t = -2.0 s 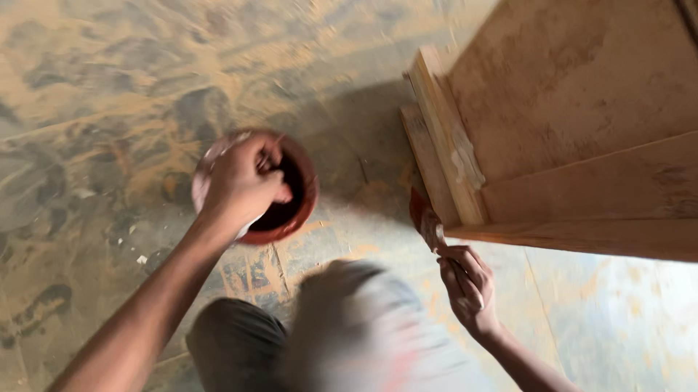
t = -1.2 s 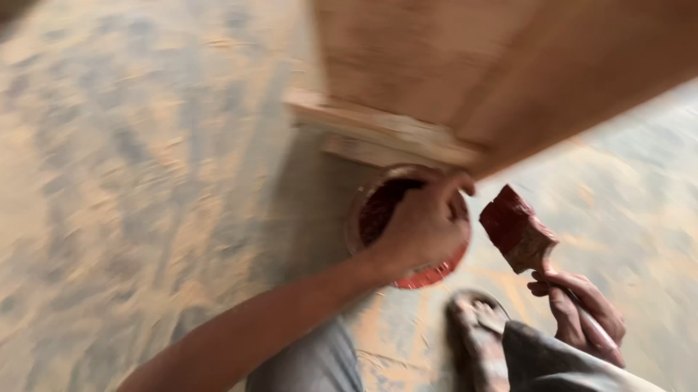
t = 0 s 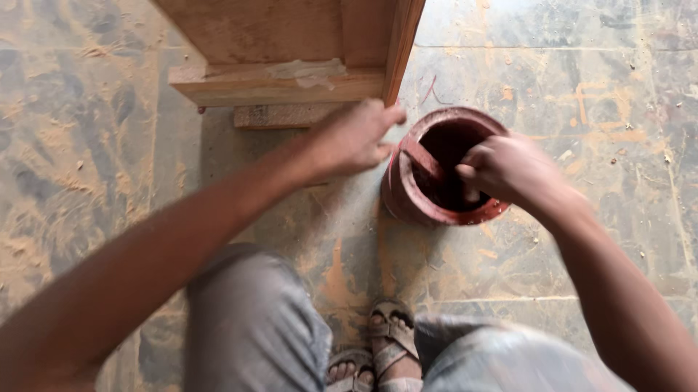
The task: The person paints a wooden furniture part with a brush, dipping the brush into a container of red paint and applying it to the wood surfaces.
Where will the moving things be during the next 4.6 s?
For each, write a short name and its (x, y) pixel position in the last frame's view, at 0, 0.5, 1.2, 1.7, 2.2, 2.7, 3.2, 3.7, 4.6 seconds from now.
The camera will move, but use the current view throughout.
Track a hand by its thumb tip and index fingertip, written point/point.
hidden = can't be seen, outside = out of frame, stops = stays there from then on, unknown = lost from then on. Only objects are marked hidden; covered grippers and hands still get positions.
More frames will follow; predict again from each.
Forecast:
wooden-handled paintbrush: (470, 187) (551, 178) (496, 156) (485, 162) (471, 170) (530, 105) outside outside hidden
left hand: (399, 146)/(401, 122) (240, 90)/(246, 66) outside outside outside unknown
right hand: (459, 171)/(466, 182) (590, 161)/(578, 165) (388, 154)/(380, 144) (357, 139)/(353, 127) (440, 143)/(439, 124) (517, 202)/(508, 168) (324, 11)/outside outside unknown

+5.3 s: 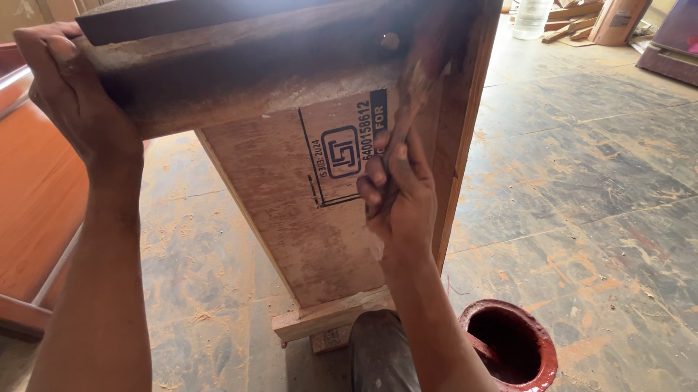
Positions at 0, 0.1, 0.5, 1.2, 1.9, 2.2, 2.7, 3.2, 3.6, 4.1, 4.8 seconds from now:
wooden-handled paintbrush: (414, 85) (440, 66) (418, 99) (404, 104) (388, 98) (256, 112) (400, 96) (202, 126) (290, 101) (242, 130) (255, 91)
left hand: (60, 58)/(82, 56) (59, 62)/(82, 57) (48, 48)/(76, 46) (42, 44)/(77, 49) (35, 40)/(81, 42) (21, 36)/(80, 46) (27, 36)/outside outside/(39, 2) outside outside outside/(38, 6)
right hand: (399, 147)/(403, 107) (414, 142)/(419, 99) (389, 144)/(402, 108) (374, 156)/(382, 128) (358, 143)/(369, 116) (264, 164)/(272, 123) (378, 135)/(392, 119) (232, 172)/(228, 158) (283, 159)/(298, 144) (253, 178)/(253, 161) (271, 140)/(271, 121)

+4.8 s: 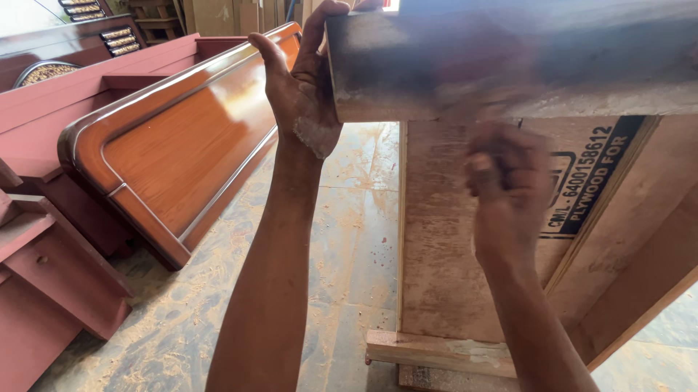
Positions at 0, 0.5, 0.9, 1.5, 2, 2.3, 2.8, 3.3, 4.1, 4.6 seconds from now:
wooden-handled paintbrush: (485, 105) (362, 132) outside outside (391, 120) (493, 104) (479, 143) (469, 277) (452, 350) (471, 333)
left hand: (247, 39)/(332, 4) (246, 35)/outside (246, 46)/(326, 17) (237, 65)/(301, 21) (250, 56)/(323, 19) (238, 48)/(310, 6) (242, 49)/(320, 13) (415, 69)/(372, 8) outside (546, 182)/(537, 135)
right hand: (481, 156)/(493, 137) (396, 193)/(392, 161) (630, 174)/(645, 152) (636, 189)/(658, 158) (397, 190)/(408, 143) (476, 169)/(482, 136) (466, 199)/(452, 194) (470, 335)/(479, 300) (452, 377)/(459, 357) (471, 379)/(479, 357)

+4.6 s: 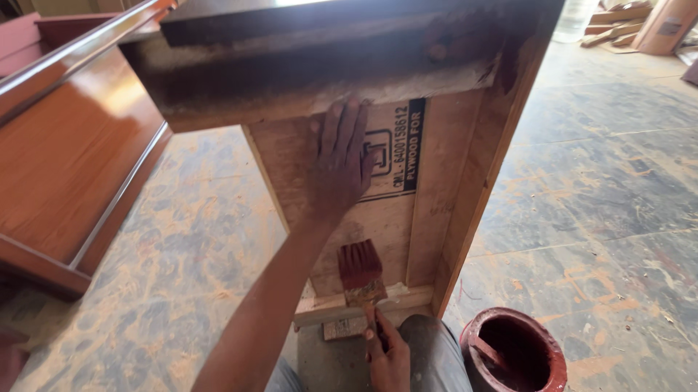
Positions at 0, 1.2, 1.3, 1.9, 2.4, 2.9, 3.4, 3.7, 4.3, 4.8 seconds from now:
wooden-handled paintbrush: (365, 292) (384, 312) (416, 330) (537, 378) (592, 391) (568, 293) (474, 159) (491, 143) (454, 131) (482, 172)
left hand: (378, 149)/(361, 107) (114, 96)/(152, 70) (129, 122)/(179, 94) (482, 371)/(463, 326) (505, 379)/(490, 339) (383, 286)/(391, 255) (319, 185)/(332, 151) (325, 176)/(332, 148) (322, 179)/(330, 149) (320, 179)/(329, 151)
right hand: (368, 332)/(375, 311) (400, 359)/(389, 352) (445, 377)/(426, 372) (550, 359)/(549, 358) (634, 388)/(623, 388) (622, 336)/(603, 325) (467, 210)/(477, 209) (486, 192)/(491, 183) (454, 180)/(460, 163) (482, 218)/(488, 208)

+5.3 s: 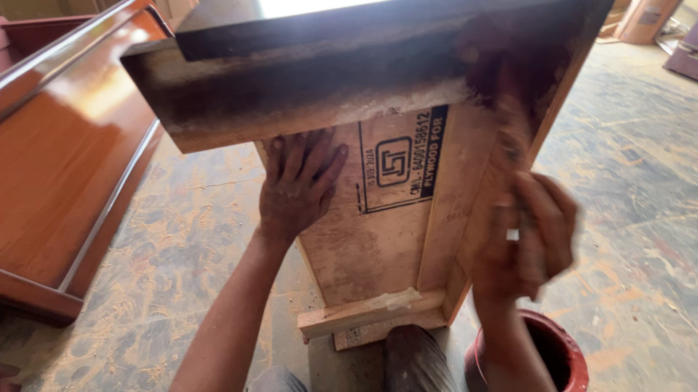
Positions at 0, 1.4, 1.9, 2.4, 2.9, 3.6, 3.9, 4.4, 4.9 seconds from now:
wooden-handled paintbrush: (513, 142) (540, 133) (528, 97) (289, 139) (392, 100) (277, 171) (435, 243) (554, 372) outside
left hand: (335, 176)/(342, 148) (346, 206)/(343, 169) (339, 211)/(341, 168) (338, 214)/(337, 169) (336, 218)/(336, 171) (338, 229)/(321, 184) (319, 255)/(336, 219) (404, 326)/(424, 294) (366, 294)/(392, 264)
right hand: (501, 193)/(509, 180) (557, 179)/(558, 163) (500, 149)/(499, 128) (351, 173)/(336, 165) (395, 153)/(386, 145) (282, 238)/(259, 211) (479, 309)/(454, 275) (550, 354)/(545, 355) outside/(675, 389)

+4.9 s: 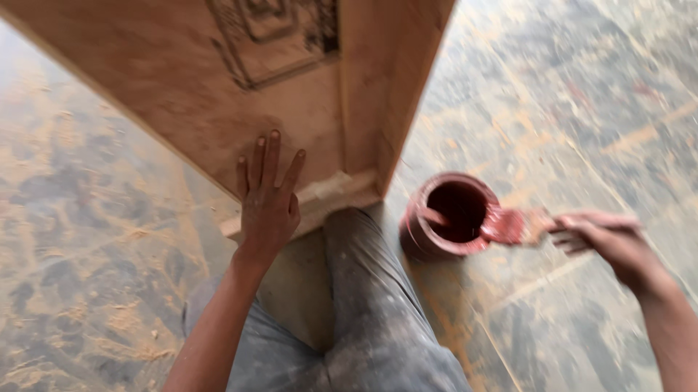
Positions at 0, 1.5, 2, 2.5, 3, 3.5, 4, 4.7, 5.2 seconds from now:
wooden-handled paintbrush: (532, 226) outside outside outside (202, 33) outside outside (342, 152) (364, 104)
left hand: (286, 190)/(306, 152) (195, 138)/(214, 84) (122, 121)/(79, 77) (109, 127)/(86, 99) (215, 191)/(218, 146) (225, 201)/(225, 188) (252, 192)/(255, 149) (198, 92)/(186, 41) (255, 109)/(209, 49)
right hand: (570, 221)/(557, 218) outside outside outside (208, 86)/(201, 66) (67, 170)/(37, 157) (131, 123)/(129, 99) (411, 163)/(373, 162) (389, 167)/(368, 153)

